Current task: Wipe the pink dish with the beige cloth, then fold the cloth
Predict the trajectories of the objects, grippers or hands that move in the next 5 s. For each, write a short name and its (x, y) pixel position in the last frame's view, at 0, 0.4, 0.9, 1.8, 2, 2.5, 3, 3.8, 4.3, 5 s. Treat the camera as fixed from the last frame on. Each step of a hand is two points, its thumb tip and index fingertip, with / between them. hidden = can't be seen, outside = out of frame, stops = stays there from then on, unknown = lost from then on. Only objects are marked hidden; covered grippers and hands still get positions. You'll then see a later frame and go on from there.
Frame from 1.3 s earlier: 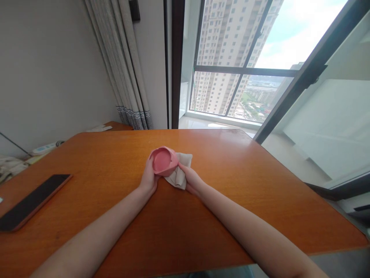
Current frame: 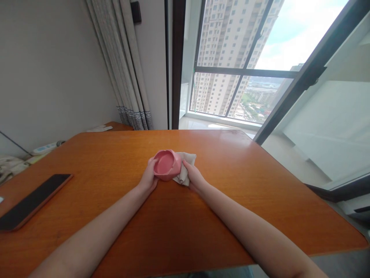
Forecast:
pink faceted dish: (167, 165) (169, 162) (194, 158) (227, 152) stops
beige cloth: (184, 168) (183, 176) (183, 172) (181, 173) (181, 173) (186, 179) (170, 167) (174, 165) stops
left hand: (158, 158)/(159, 158) (161, 158)/(163, 155) (182, 186)/(184, 175) (179, 188)/(183, 189) (178, 188)/(182, 189) (179, 175)/(178, 176) (145, 155)/(144, 156) (149, 159)/(147, 164) (149, 162)/(147, 166) (147, 159)/(145, 160)
right hand: (183, 158)/(178, 160) (186, 157)/(188, 151) unknown

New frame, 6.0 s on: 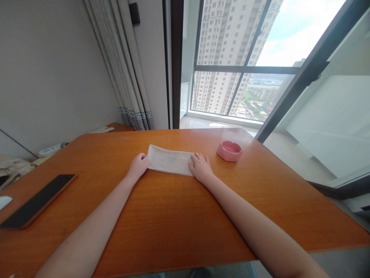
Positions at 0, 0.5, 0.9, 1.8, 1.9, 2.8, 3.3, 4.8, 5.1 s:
pink faceted dish: (230, 151) (230, 151) (230, 151) (230, 151) (230, 151) (230, 151) (230, 151) hidden (183, 157)
beige cloth: (171, 161) (168, 165) (168, 166) (191, 170) (195, 173) (248, 181) stops
left hand: (148, 160)/(146, 161) (173, 172)/(176, 170) (178, 173)/(180, 172) (173, 172)/(174, 164) (168, 170)/(168, 162) (174, 170)/(178, 163) (179, 174)/(182, 172) (180, 171)/(182, 170) (183, 173)/(185, 161)
right hand: (190, 164)/(191, 157) (179, 172)/(177, 162) (180, 172)/(178, 164) (176, 174)/(178, 162) (181, 177)/(184, 164) (197, 169)/(193, 155) (179, 172)/(171, 166) unknown

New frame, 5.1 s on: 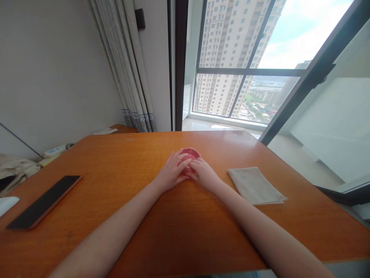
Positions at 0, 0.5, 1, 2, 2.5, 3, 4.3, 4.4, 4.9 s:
pink faceted dish: (188, 161) (140, 151) (128, 155) stops
beige cloth: (256, 185) (256, 185) (256, 185) (198, 187) (119, 192) (102, 193) stops
left hand: (188, 177)/(189, 164) (147, 160)/(141, 158) (137, 161)/(131, 158) (201, 204)/(205, 187) (118, 194)/(118, 190) (111, 187)/(115, 175) (184, 170)/(185, 171) (184, 170)/(185, 171) (153, 152)/(152, 143)
right hand: (187, 172)/(188, 170) (191, 168)/(186, 163) (193, 168)/(188, 166) (196, 164)/(198, 156) (202, 162)/(201, 159) (203, 161)/(201, 159) (184, 166)/(185, 168) (184, 166)/(184, 168) (188, 161)/(190, 164)

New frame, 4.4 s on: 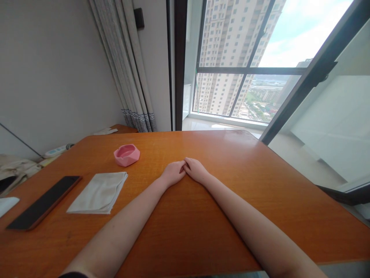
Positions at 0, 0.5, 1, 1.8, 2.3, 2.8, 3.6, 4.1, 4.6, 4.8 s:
pink faceted dish: (127, 155) (127, 155) (128, 154) (183, 164) (183, 164) (183, 164) (181, 165) (180, 165) (176, 158) (172, 157)
beige cloth: (100, 193) (100, 193) (100, 193) (100, 193) (107, 191) (136, 175) (192, 145) (184, 162) (180, 163) (177, 165)
left hand: (184, 170)/(185, 170) (153, 152)/(152, 143) (135, 160)/(130, 159) (186, 174)/(183, 174) (125, 169)/(123, 172) unknown
right hand: (184, 165)/(184, 168) (188, 160)/(190, 163) (188, 159)/(190, 163) (194, 152)/(192, 160) (194, 153)/(192, 161) (194, 154)/(191, 161) (182, 158)/(181, 155) (181, 176)/(182, 171) (176, 169)/(175, 170) (175, 168)/(173, 170)

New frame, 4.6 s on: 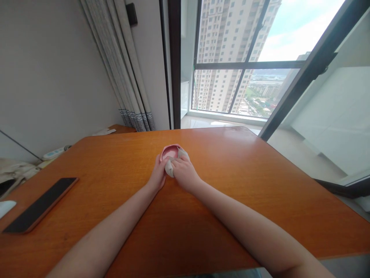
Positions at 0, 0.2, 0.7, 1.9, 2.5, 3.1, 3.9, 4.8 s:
pink faceted dish: (172, 158) (168, 157) (169, 156) (169, 153) (167, 154) (168, 154) (169, 152) (166, 153)
left hand: (168, 159)/(168, 155) (163, 158)/(164, 151) (163, 157)/(162, 151) (167, 154)/(166, 153) (163, 156)/(158, 143) (165, 156)/(163, 148) (169, 158)/(157, 146) (163, 158)/(160, 147)

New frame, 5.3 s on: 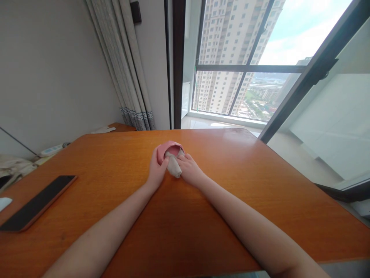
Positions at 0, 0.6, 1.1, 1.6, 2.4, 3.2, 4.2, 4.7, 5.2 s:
beige cloth: (175, 164) (175, 163) (174, 165) (174, 165) (175, 166) (175, 166) (180, 167) (196, 152) (169, 162)
right hand: (175, 167)/(174, 167) (176, 165)/(175, 166) (175, 168)/(173, 167) (174, 169)/(171, 167) (175, 167)/(172, 164) (176, 167)/(173, 166) (177, 167)/(175, 165) (187, 156)/(186, 147) (175, 171)/(168, 158)

